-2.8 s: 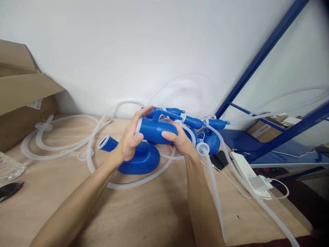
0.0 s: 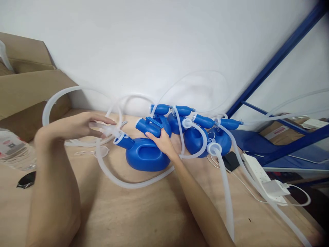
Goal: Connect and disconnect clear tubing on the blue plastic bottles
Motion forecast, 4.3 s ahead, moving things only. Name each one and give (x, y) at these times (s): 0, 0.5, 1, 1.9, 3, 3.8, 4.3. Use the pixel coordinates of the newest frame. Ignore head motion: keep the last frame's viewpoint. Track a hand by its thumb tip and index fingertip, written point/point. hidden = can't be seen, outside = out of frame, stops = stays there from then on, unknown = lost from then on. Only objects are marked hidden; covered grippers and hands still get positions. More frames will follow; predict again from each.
clear tube with cap and clamp: (57, 96) (60, 98) (57, 101) (58, 137) (64, 146) stops
left hand: (107, 136)/(114, 126) (126, 145)/(129, 130) (131, 144)/(129, 124) (140, 144)/(136, 135) (133, 142)/(135, 142) stops

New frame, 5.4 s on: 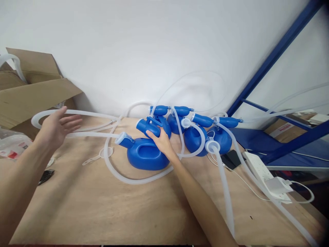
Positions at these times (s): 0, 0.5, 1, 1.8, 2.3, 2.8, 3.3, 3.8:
blue funnel cup with handle: (149, 128) (149, 128) (149, 128) (201, 99) (208, 94) (189, 115) (182, 96) (183, 100)
clear tube with cap and clamp: (41, 115) (57, 123) (53, 114) (146, 116) (166, 153) (165, 145) (153, 129) (156, 142)
left hand: (69, 108)/(71, 113) (59, 112)/(64, 108) (79, 118)/(63, 104) (149, 130)/(152, 103) (133, 95)/(148, 103) (80, 98)/(95, 94) (140, 107)/(149, 116) (159, 121)/(154, 131)
right hand: (147, 130)/(153, 123) (147, 130)/(152, 123) (147, 130)/(152, 123) (218, 103)/(184, 98) (228, 96)/(180, 104) (198, 114)/(189, 115) (190, 101)/(175, 101) (186, 102)/(173, 99)

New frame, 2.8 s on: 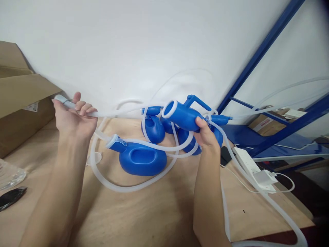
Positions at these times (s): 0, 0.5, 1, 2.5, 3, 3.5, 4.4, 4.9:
blue funnel cup with handle: (184, 116) (177, 96) (179, 100) (176, 98) (187, 105) (188, 117) (191, 117) (188, 118)
clear tube with cap and clamp: (159, 148) (146, 134) (151, 147) (156, 154) (163, 149) (166, 160) (163, 167) (165, 181)
left hand: (55, 99)/(74, 93) (130, 109)/(141, 119) (153, 124)/(147, 134) (154, 115)/(144, 135) (152, 121)/(142, 137) (161, 135)/(151, 154) (160, 132)/(156, 126) (158, 137)/(151, 145)
right hand: (194, 115)/(184, 115) (186, 101)/(169, 101) (182, 102)/(167, 99) (171, 118)/(162, 99) (218, 103)/(216, 83) (199, 110)/(199, 96) (200, 108)/(218, 97) unknown

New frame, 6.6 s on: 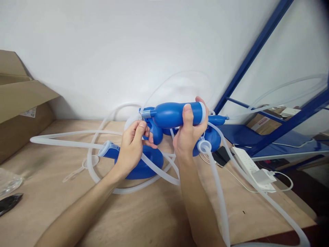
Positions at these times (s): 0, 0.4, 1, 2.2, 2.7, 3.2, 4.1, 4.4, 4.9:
blue funnel cup with handle: (177, 115) (174, 114) (181, 118) (175, 113) (156, 119) (154, 126) (155, 132) (154, 130) (148, 125)
clear tube with cap and clamp: (160, 172) (164, 171) (170, 165) (166, 164) (161, 174) (164, 181) (172, 180) (176, 180) (173, 188)
clear lid with strap: (90, 162) (90, 162) (90, 162) hidden hidden (134, 140) (155, 120) (152, 117) (135, 109)
left hand: (146, 120)/(148, 133) (149, 122)/(143, 132) (153, 130)/(142, 138) unknown
right hand: (177, 113)/(192, 95) (179, 112)/(197, 95) (184, 123)/(197, 101) (181, 109)/(195, 93) (152, 127)/(173, 92) (147, 134)/(158, 99) unknown

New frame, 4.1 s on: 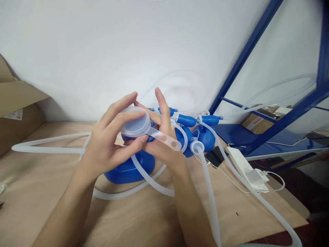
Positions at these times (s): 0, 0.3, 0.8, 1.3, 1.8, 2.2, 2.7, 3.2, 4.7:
blue funnel cup with handle: (136, 134) (136, 132) (130, 128) (140, 123) (138, 135) (142, 129) (137, 129) (134, 131) (133, 134)
clear tube with cap and clamp: (153, 187) (155, 187) (154, 195) (153, 199) (163, 194) (163, 197) (159, 196) (159, 199) (157, 202)
clear lid with strap: (135, 122) (133, 119) (111, 110) (121, 106) (118, 123) (124, 113) (120, 116) (117, 117) (117, 121)
left hand: (148, 138)/(146, 114) (145, 128)/(143, 109) (123, 118)/(121, 97) (134, 119)/(130, 96) (134, 132)/(138, 109) (133, 121)/(134, 101) (133, 118)/(134, 116) (135, 118)/(132, 117) (136, 119)/(134, 122)

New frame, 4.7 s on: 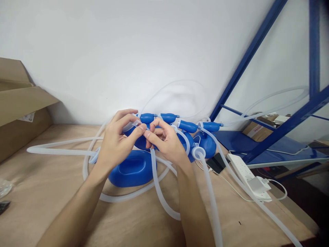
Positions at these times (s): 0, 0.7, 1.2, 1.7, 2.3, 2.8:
blue funnel cup with handle: (140, 138) (143, 138) (144, 138) (75, 117) (120, 156) (130, 132)
large blue plastic bottle: (132, 169) (132, 169) (132, 169) (130, 169) (133, 172) (140, 152)
clear tube with cap and clamp: (162, 200) (164, 198) (167, 201) (150, 199) (150, 208) (152, 197)
clear lid with strap: (130, 126) (129, 127) (129, 129) (49, 92) (112, 110) (136, 117)
left hand: (143, 124)/(141, 127) (144, 125)/(146, 124) (143, 145)/(149, 125) (79, 93)/(62, 80) (137, 135)/(139, 134) (120, 139)/(121, 123)
right hand: (140, 133)/(151, 134) (145, 131)/(155, 131) (154, 124)/(155, 129) (138, 175)/(136, 144) (139, 172)/(137, 155) (147, 143)/(147, 138)

